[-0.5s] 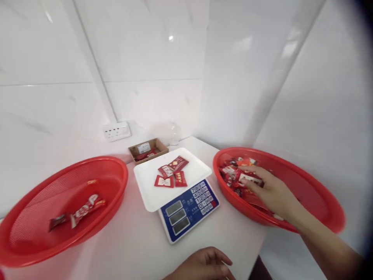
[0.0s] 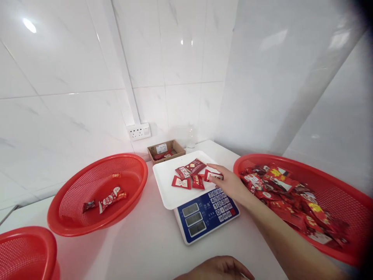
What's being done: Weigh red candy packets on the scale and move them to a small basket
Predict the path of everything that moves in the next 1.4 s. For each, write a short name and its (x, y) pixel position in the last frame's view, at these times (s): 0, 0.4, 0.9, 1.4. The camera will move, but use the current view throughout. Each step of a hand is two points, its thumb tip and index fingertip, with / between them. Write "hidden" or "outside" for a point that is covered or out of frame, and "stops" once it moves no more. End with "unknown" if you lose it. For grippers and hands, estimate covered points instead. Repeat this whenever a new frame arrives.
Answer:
red candy packet with white label: (213, 176) (235, 212) (229, 250) (232, 260)
right hand: (209, 175)/(205, 163) (231, 212)/(226, 197) (233, 250)/(224, 242) (230, 263)/outside

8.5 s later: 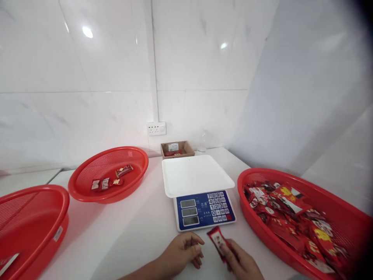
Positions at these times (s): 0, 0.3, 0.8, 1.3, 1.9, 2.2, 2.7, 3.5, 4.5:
red candy packet with white label: (219, 242) (201, 184) (181, 169) stops
maroon candy packet with cream picture: hidden hidden hidden hidden hidden hidden (291, 203) (194, 173) (168, 177)
small red candy packet with round logo: hidden hidden hidden hidden hidden hidden hidden (205, 172) (179, 177)
left hand: (203, 246)/(203, 246) (203, 253)/(203, 250) (204, 252)/(206, 251) (204, 254)/(206, 253) (203, 254)/(206, 252) (203, 255)/(207, 253) (204, 256)/(206, 254) (207, 264)/(205, 254) (205, 264)/(205, 255)
right hand: (220, 238)/(221, 250) (204, 189)/(202, 186) (265, 209)/(258, 195) (297, 215)/(285, 205) (247, 186)/(244, 173) (278, 235)/(268, 205) (290, 206)/(287, 195) (207, 175)/(205, 165) (178, 173)/(185, 162)

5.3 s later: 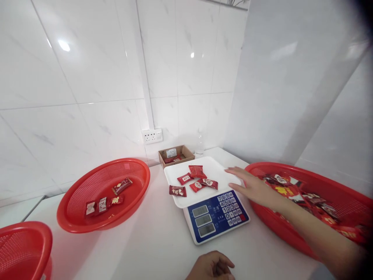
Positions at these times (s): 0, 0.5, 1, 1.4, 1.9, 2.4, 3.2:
flat red candy packet with white label: hidden hidden (307, 212) (265, 191) (216, 195) (201, 188) (195, 184)
left hand: (236, 279)/(233, 269) outside/(237, 273) outside/(235, 272) outside/(237, 273) stops

